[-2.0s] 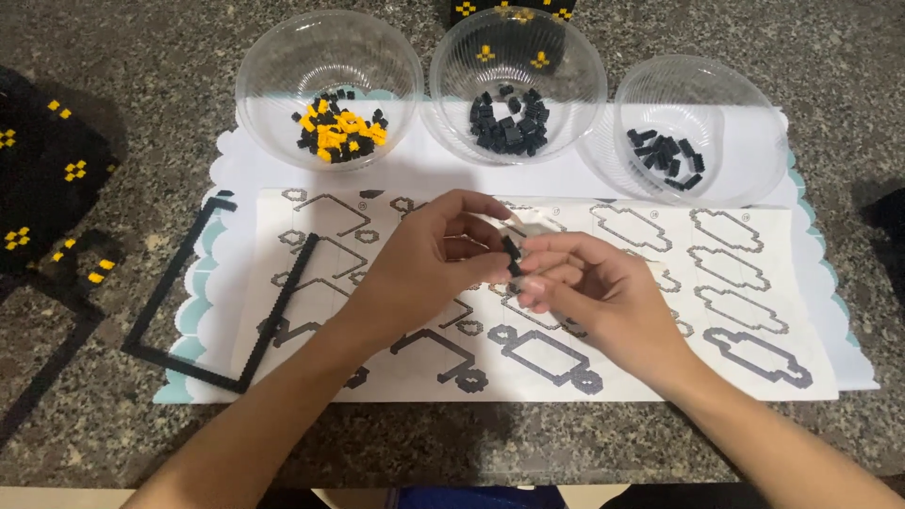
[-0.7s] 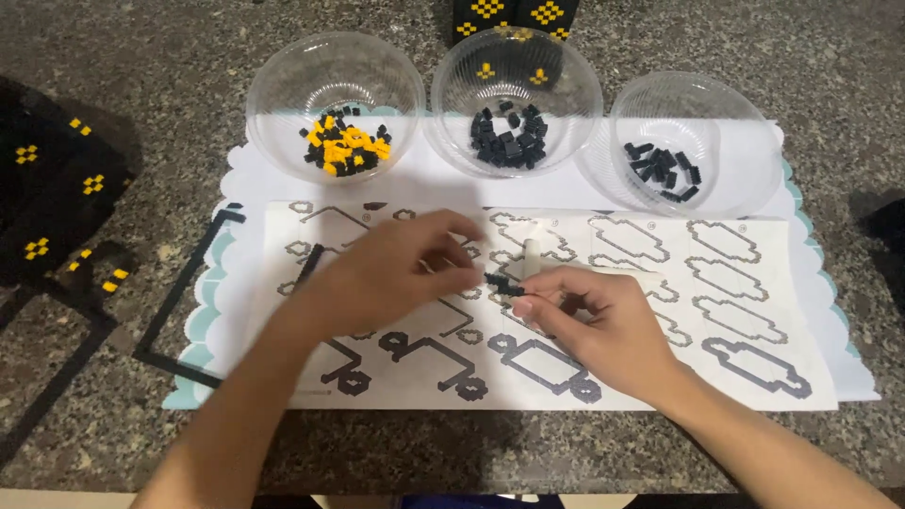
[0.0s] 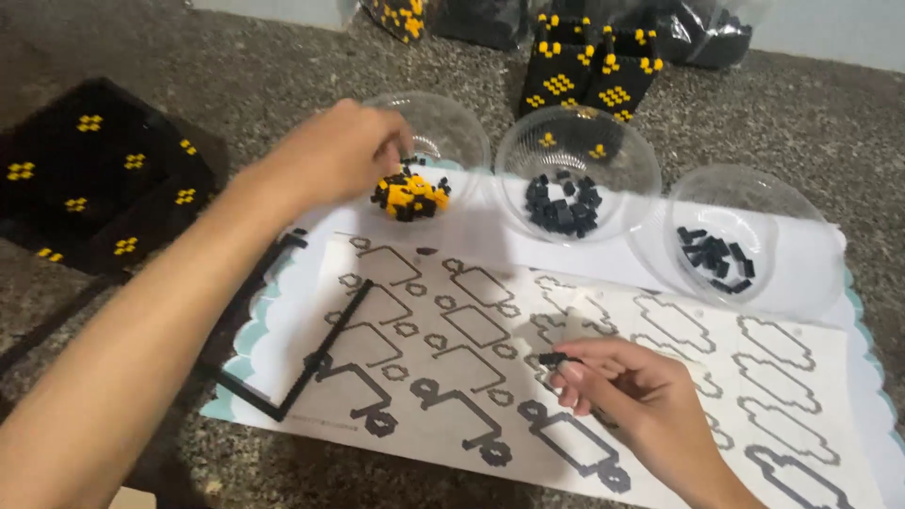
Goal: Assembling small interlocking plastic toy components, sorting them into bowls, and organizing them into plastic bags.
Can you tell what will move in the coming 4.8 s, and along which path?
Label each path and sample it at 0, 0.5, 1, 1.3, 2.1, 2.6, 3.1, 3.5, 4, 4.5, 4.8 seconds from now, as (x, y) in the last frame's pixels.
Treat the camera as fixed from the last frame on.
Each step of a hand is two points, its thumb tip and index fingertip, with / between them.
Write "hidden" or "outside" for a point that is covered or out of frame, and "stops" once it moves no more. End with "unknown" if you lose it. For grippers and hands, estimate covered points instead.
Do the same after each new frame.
left hand: (389, 154)/(407, 157) (400, 159)/(433, 173) (388, 172)/(439, 162) (407, 205)/(436, 180) (382, 198)/(423, 207) (370, 202)/(418, 200) (350, 182)/(399, 185) (339, 171)/(398, 165) (377, 200)/(408, 187) (376, 185)/(421, 163) (362, 171)/(416, 154)

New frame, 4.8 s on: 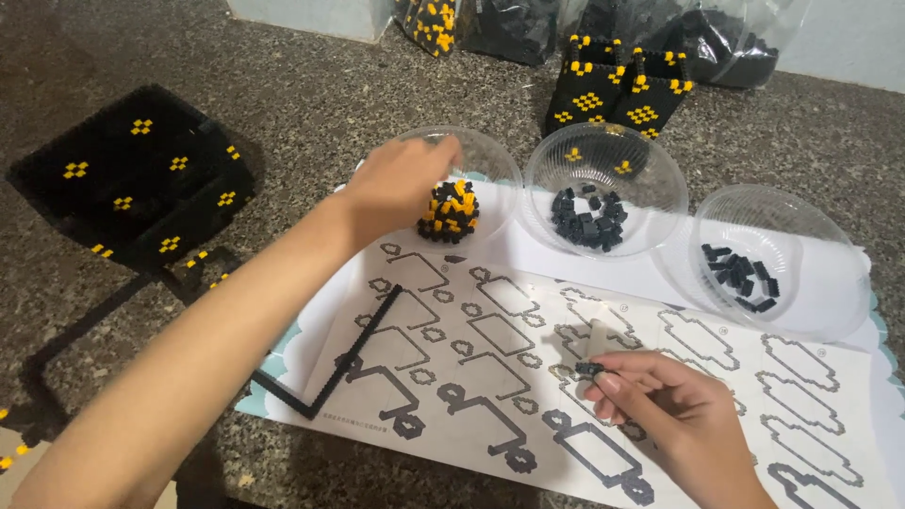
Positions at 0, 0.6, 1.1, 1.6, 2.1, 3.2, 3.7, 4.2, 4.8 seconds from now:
left hand: (398, 178)/(449, 163) (395, 176)/(455, 166) (431, 176)/(462, 173) (411, 200)/(459, 192) (415, 198)/(444, 203) (412, 178)/(456, 179) (390, 159)/(445, 165) (379, 173)/(440, 191) (402, 164)/(445, 168)

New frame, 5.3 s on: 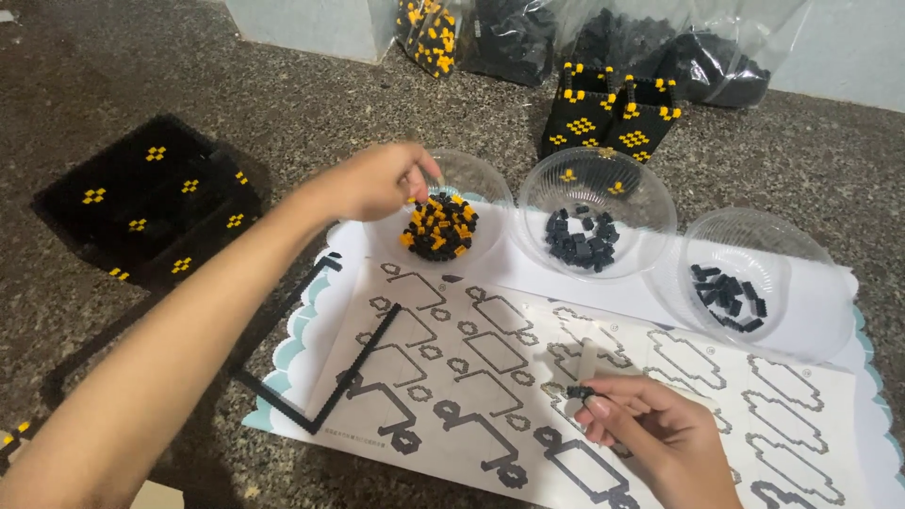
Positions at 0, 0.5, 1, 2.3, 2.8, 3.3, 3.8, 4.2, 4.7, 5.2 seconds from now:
small black brick assembly: (580, 393) (582, 391) (580, 392) (584, 346) (549, 261) hidden hidden hidden hidden (482, 164)
clear plastic bag of yellow and black bricks: (428, 35) (428, 35) (428, 35) (428, 35) (428, 35) (435, 50) (434, 64) (378, 26) (365, 117) (390, 111)
left hand: (398, 190)/(437, 186) (393, 200)/(447, 209) (441, 237)/(461, 218) (409, 190)/(432, 189) (402, 41)/(400, 23) (443, 67)/(423, 31) (448, 62)/(431, 49) (380, 26)/(357, 1) (379, 186)/(314, 91) (420, 203)/(311, 116)
right hand: (597, 409)/(581, 386) (600, 408)/(585, 384) (599, 409)/(585, 389) (606, 366)/(582, 352) (558, 272)/(542, 247) (511, 315)/(520, 324) (533, 280)/(544, 315) (545, 254)/(545, 335) (504, 108)/(453, 130) (431, 133)/(435, 176)

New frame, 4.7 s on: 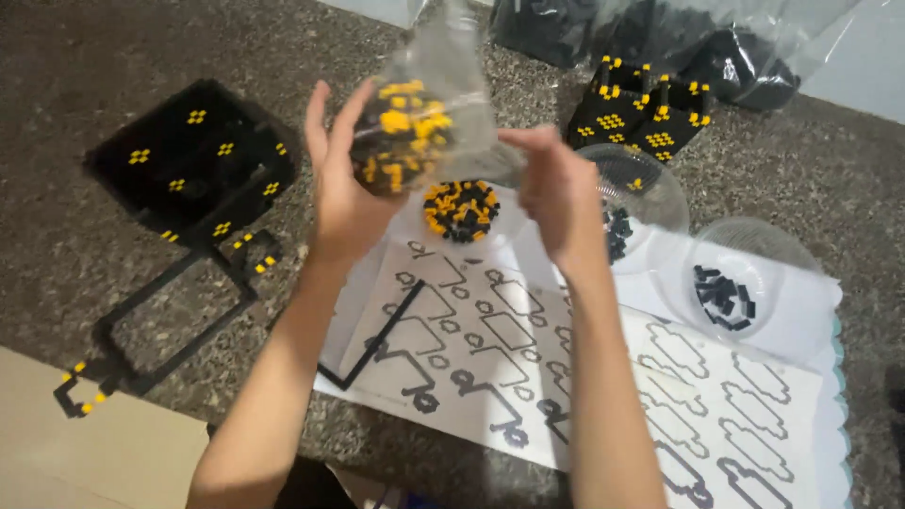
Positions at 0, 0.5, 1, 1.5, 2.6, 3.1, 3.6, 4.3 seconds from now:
small black brick assembly: hidden (522, 175) (544, 175) (554, 175) (552, 181) (552, 188) (534, 193) (555, 189)
clear plastic bag of yellow and black bricks: (417, 120) (441, 118) (431, 150) (383, 120) (390, 143) (381, 144) (393, 135) (383, 132)
left hand: (420, 182)/(370, 90) (459, 203)/(361, 109) (429, 204)/(425, 162) (395, 182)/(393, 152) (392, 185)/(385, 147) (392, 184)/(372, 142) (400, 186)/(394, 147) (390, 186)/(379, 144)
right hand: (552, 130)/(497, 138) (478, 142)/(476, 181) (492, 149)/(468, 143) (502, 154)/(496, 154) (508, 161)/(532, 160) (512, 169)/(494, 162) (497, 179)/(472, 170) (520, 169)/(498, 158)

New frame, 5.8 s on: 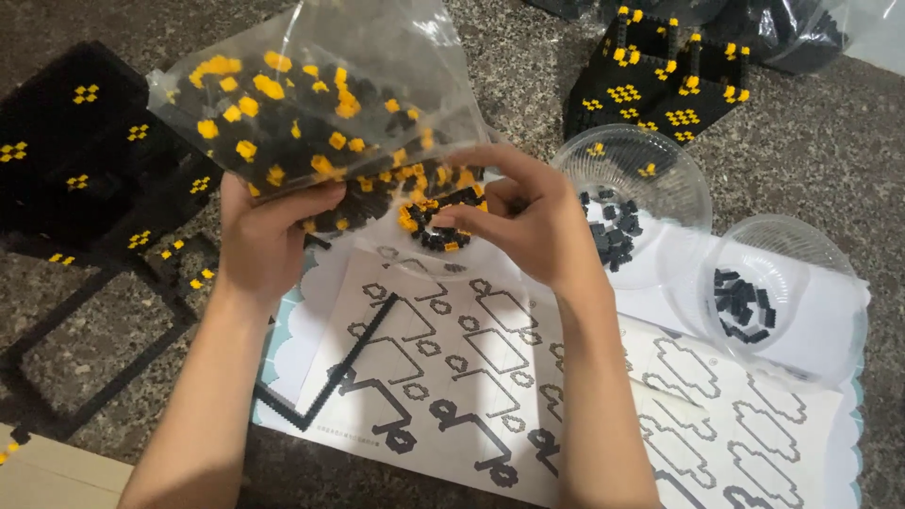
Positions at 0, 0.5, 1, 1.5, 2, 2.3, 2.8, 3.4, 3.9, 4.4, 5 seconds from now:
clear plastic bag of yellow and black bricks: (318, 113) (312, 106) (303, 106) (305, 105) (320, 110) (318, 113) (308, 109) (301, 106) (310, 111) (301, 108) (308, 110)
left hand: (338, 190)/(328, 145) (333, 186)/(302, 130) (325, 180)/(298, 133) (325, 181)/(293, 130) (339, 186)/(327, 144) (341, 184)/(328, 134) (325, 177)/(303, 121) (322, 178)/(287, 114) (328, 185)/(301, 126) (314, 179)/(294, 134) (317, 177)/(290, 121)
right hand: (437, 218)/(443, 166) (438, 211)/(444, 153) (437, 203)/(449, 153) (437, 214)/(436, 174) (436, 215)/(438, 166) (425, 232)/(429, 176) (440, 225)/(443, 177) (488, 209)/(451, 177) (491, 209)/(443, 187) (481, 190)/(455, 165) (470, 185)/(466, 164)

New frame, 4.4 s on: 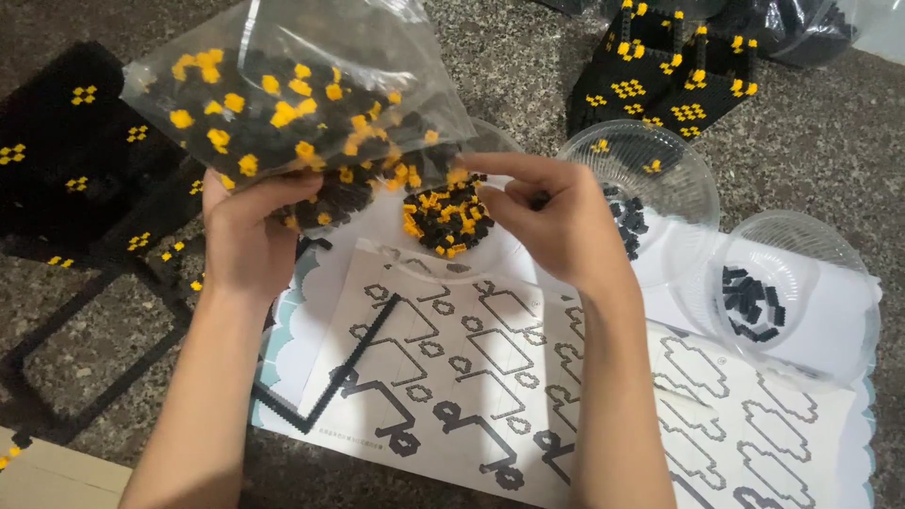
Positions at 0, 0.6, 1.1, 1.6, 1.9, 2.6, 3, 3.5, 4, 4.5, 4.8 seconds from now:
small black brick assembly: (539, 199) (546, 192) (556, 191) (551, 192) (556, 186) (556, 186) (552, 188) (546, 198) (558, 200) (557, 198) (552, 195)
clear plastic bag of yellow and black bricks: (300, 110) (307, 113) (312, 115) (293, 102) (304, 97) (327, 117) (327, 114) (334, 109) (337, 118) stops
left hand: (313, 182)/(293, 136) (317, 180)/(289, 123) (322, 183)/(288, 123) (302, 178)/(267, 127) (323, 192)/(289, 133) (340, 196)/(316, 155) (349, 189)/(305, 145) (350, 190)/(321, 139) (342, 197)/(321, 142) (342, 194)/(324, 141) (349, 201)/(325, 142)
right hand: (483, 191)/(457, 167) (471, 187)/(467, 166) (474, 189)/(480, 176) (477, 194)/(478, 165) (487, 182)/(490, 164) (486, 177)/(492, 168) (484, 186)/(487, 178) (483, 209)/(474, 190) (495, 200)/(480, 181) stops

